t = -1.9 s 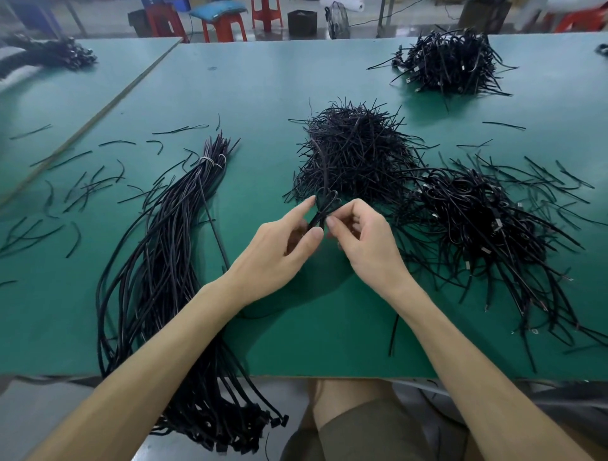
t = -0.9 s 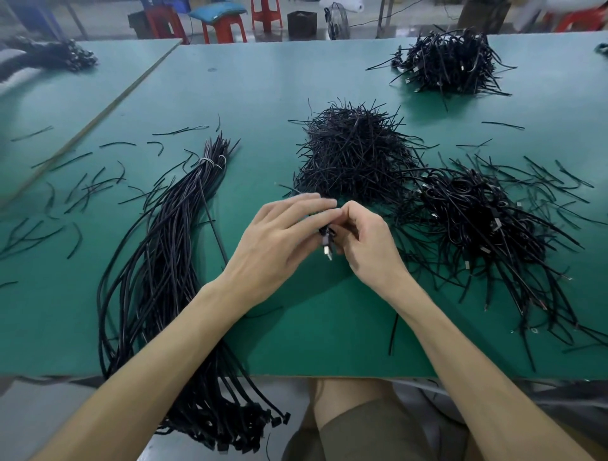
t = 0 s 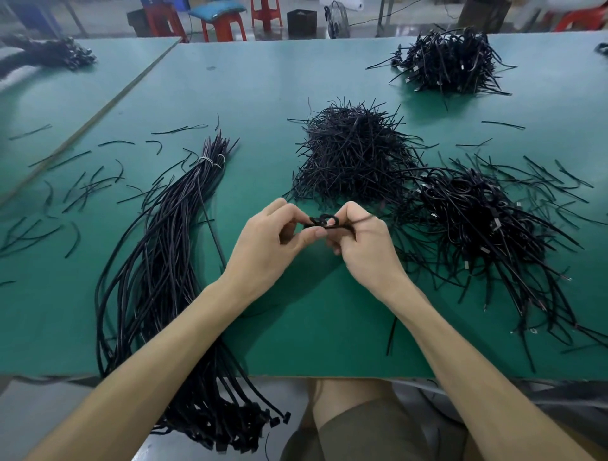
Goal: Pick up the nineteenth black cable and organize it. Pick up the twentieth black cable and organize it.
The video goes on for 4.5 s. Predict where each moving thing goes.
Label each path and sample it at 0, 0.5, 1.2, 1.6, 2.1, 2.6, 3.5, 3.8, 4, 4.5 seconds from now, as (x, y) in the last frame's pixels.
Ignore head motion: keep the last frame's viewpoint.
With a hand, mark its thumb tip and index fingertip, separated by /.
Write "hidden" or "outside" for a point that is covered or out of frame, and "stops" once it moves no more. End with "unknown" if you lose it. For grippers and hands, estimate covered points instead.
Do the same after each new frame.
black USB cable: (325, 223) (317, 226) (321, 231) (311, 234) (304, 228) (369, 207) (469, 196) hidden hidden hidden
left hand: (320, 229)/(307, 232) (308, 213)/(298, 232) (311, 241)/(323, 212) (316, 218)/(275, 248) (305, 211)/(283, 240) (231, 219)/(221, 212) (185, 186)/(184, 194) (269, 205)/(269, 211) (275, 227)/(281, 231) (245, 218)/(256, 221)
right hand: (332, 230)/(334, 235) (328, 229)/(333, 236) (334, 226)/(335, 234) (330, 235)/(331, 241) (316, 226)/(320, 218) (379, 214)/(378, 204) (460, 233)/(467, 186) (321, 257)/(314, 203) (279, 263)/(271, 203) (258, 241)/(263, 241)

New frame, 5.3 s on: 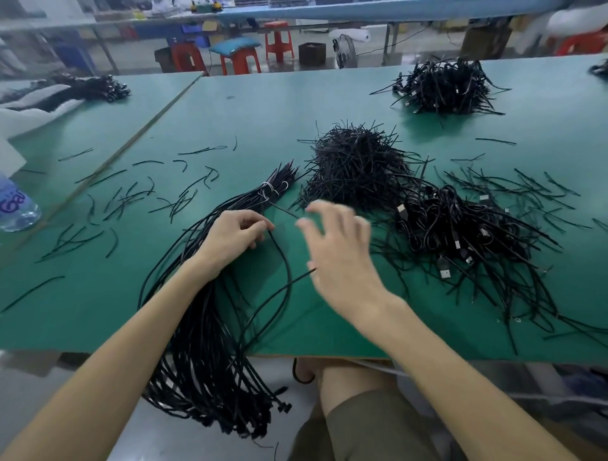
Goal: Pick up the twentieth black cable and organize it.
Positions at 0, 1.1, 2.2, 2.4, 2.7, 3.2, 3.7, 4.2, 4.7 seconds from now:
black USB cable: (312, 270) (397, 185) (352, 248) (316, 227) (309, 253) (323, 243) (326, 237) (321, 256) (291, 239)
left hand: (263, 225)/(273, 229) (263, 226)/(273, 231) (306, 212)/(322, 242) (292, 178)/(344, 201) (252, 182)/(244, 186) (210, 164)/(218, 162) (322, 225)/(352, 229) (326, 240)/(318, 289) (259, 184)/(264, 190)
right hand: (318, 265)/(304, 227) (411, 195)/(388, 213) (376, 201)/(362, 236) (319, 231)/(321, 270) (332, 263)/(348, 302) (364, 256)/(379, 296) (366, 216)/(360, 264) (340, 251)/(370, 267) (321, 246)/(354, 279)

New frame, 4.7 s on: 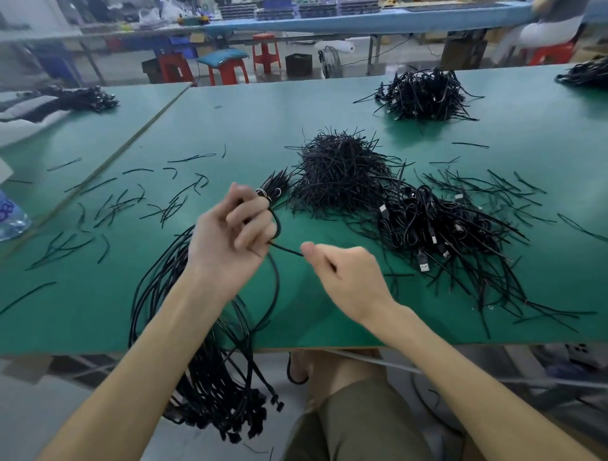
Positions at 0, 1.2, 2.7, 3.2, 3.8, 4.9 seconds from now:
black USB cable: (277, 238) (287, 241) (308, 263) (295, 274) (292, 262) (259, 227)
left hand: (246, 187)/(250, 192) (269, 206)/(284, 204) (302, 253)/(300, 263) (294, 264)/(287, 269) (302, 249)/(301, 270) (256, 214)/(256, 244)
right hand: (306, 243)/(337, 273) (300, 246)/(311, 281) (301, 276)/(302, 241) (334, 282)/(307, 272) (322, 263)/(292, 236) (328, 190)/(330, 192)

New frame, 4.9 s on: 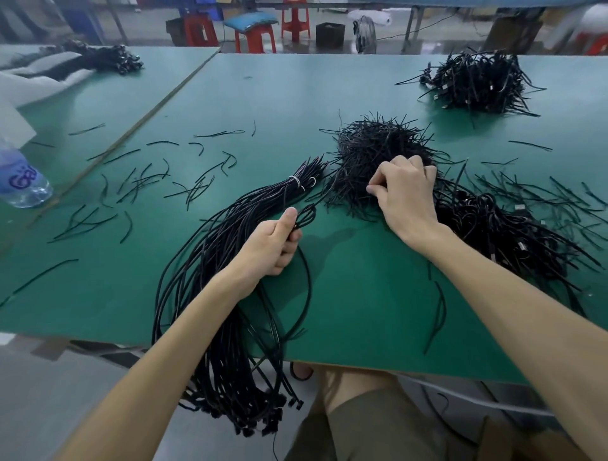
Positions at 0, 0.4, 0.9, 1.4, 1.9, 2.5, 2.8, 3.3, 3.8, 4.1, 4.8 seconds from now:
black USB cable: (297, 221) (299, 223) (310, 227) (307, 228) (311, 233) (314, 239) (312, 238) (306, 240) (306, 242) (313, 242) (322, 254)
black twist tie: hidden (333, 206) (305, 231) (299, 237) (303, 241) (300, 249) (300, 249) (296, 251) (300, 253) (310, 251) (331, 256)
left hand: (295, 207)/(292, 240) (295, 208)/(293, 241) (299, 213)/(302, 251) (297, 214)/(296, 258) (304, 212)/(306, 261) (307, 223)/(306, 260) (303, 221)/(297, 257) (296, 227)/(286, 256) (298, 227)/(283, 263) (305, 227)/(297, 258) (330, 272)/(350, 219)
right hand: (372, 185)/(375, 188) (332, 207)/(337, 209) (304, 228)/(328, 229) (295, 235)/(323, 231) (300, 238)/(324, 224) (295, 257)/(297, 232) (293, 257)/(301, 237) (290, 261)/(308, 249) (304, 254)/(301, 275) (316, 249)/(316, 276) (333, 253)/(344, 285)

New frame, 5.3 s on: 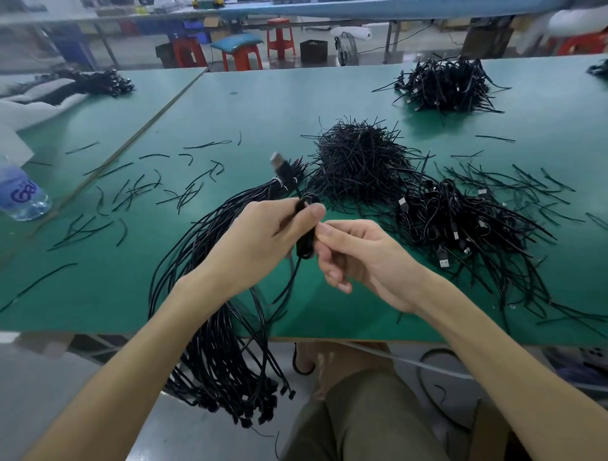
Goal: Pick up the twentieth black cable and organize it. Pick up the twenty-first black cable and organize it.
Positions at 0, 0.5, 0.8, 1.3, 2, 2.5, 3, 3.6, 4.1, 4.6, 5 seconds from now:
black USB cable: (305, 228) (323, 243) (317, 246) (316, 240) (316, 252) (363, 224) (463, 202) hidden hidden hidden hidden
black USB cable: hidden hidden hidden hidden hidden (291, 279) (291, 279) (290, 258) (292, 258) (289, 253) (359, 171)
black twist tie: (315, 226) (331, 244) (322, 248) (322, 244) hidden hidden hidden hidden hidden hidden hidden
left hand: (322, 205)/(301, 237) (309, 263)/(341, 227) (324, 228)/(301, 262) (318, 223)/(303, 256) (328, 238)/(311, 267) (320, 241)/(318, 233) (277, 235)/(252, 244) (300, 255)/(276, 268) (284, 242)/(282, 255) (259, 194)/(253, 178) (260, 195)/(256, 195)
right hand: (317, 229)/(327, 258) (336, 242)/(340, 271) (326, 248)/(340, 274) (321, 247)/(331, 252) (333, 261)/(331, 228) (369, 230)/(372, 216) (461, 196)/(463, 192) (345, 222)/(343, 221) (301, 255)/(283, 228) (301, 245)/(292, 258) (377, 165)/(355, 178)

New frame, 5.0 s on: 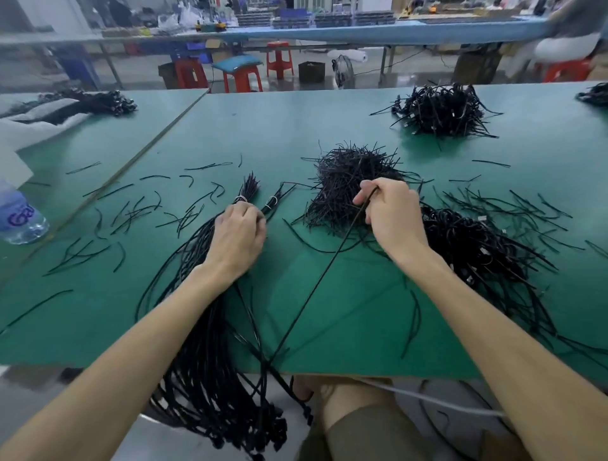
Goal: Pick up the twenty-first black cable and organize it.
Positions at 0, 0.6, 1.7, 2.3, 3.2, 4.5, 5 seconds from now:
black USB cable: (364, 204) (328, 221) (324, 269) (336, 275) (340, 270) (321, 260) (316, 258)
left hand: (262, 219)/(257, 218) (317, 245)/(325, 256) (268, 203)/(274, 217) (337, 257)/(351, 278) (331, 268)/(344, 278) (314, 240)/(332, 240) (298, 230)/(310, 243)
right hand: (380, 193)/(358, 205) (357, 250)/(374, 202) (353, 296)/(353, 312) (338, 237)/(342, 280) (335, 239)/(355, 280) (313, 250)/(323, 281) (305, 262)/(334, 261)

